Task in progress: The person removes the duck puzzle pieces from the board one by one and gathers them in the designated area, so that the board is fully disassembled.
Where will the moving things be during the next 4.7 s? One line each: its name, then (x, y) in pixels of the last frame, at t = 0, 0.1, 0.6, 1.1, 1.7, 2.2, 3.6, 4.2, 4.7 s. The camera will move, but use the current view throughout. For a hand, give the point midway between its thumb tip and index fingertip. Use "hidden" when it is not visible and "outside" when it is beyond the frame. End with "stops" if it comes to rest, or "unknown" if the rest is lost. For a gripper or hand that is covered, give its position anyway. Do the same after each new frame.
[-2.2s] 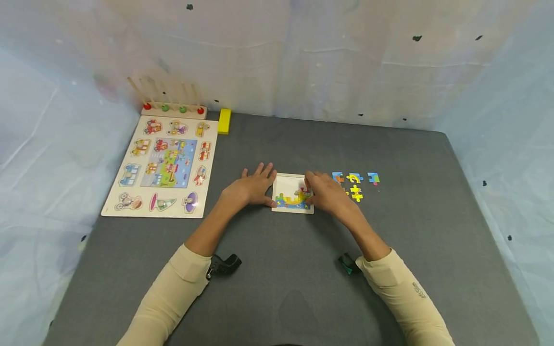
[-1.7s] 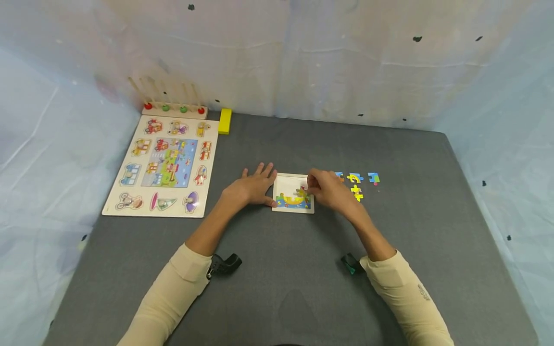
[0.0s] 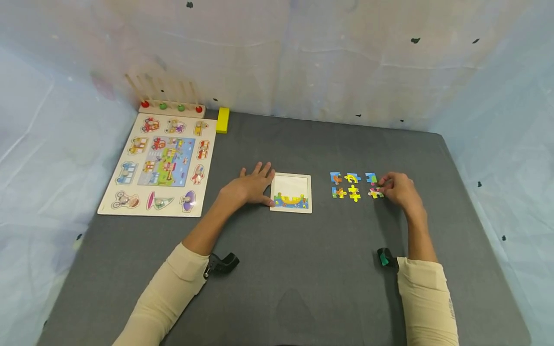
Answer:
green and blue corner jigsaw piece: (278, 200) (278, 200) (278, 200) (278, 200) (278, 200) (279, 200) (313, 193) (338, 206) (338, 208)
right hand: (378, 188) (378, 189) (374, 192) (370, 185) (305, 192) (279, 196) (313, 190) (340, 204) (339, 211)

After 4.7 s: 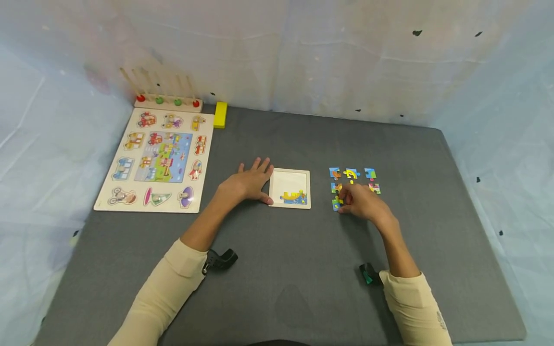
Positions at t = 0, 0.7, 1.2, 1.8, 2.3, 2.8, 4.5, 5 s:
yellow jigsaw piece with blue edge: (290, 198) (290, 198) (290, 198) (290, 197) (290, 197) (309, 194) (355, 205) hidden
right hand: (337, 207) (306, 194) (292, 196) (294, 198) (292, 196) (313, 191) (346, 199) (301, 196)

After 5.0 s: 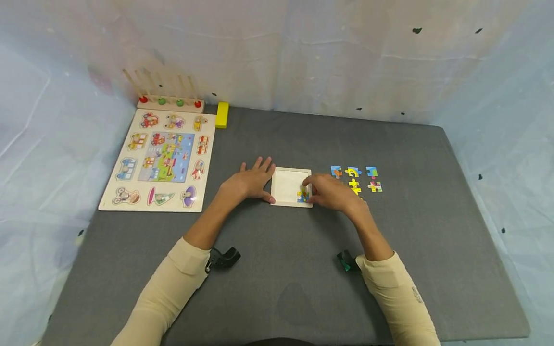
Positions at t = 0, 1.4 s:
blue, yellow and green corner jigsaw piece: (303, 196) (377, 198)
right hand: (303, 195) (372, 191)

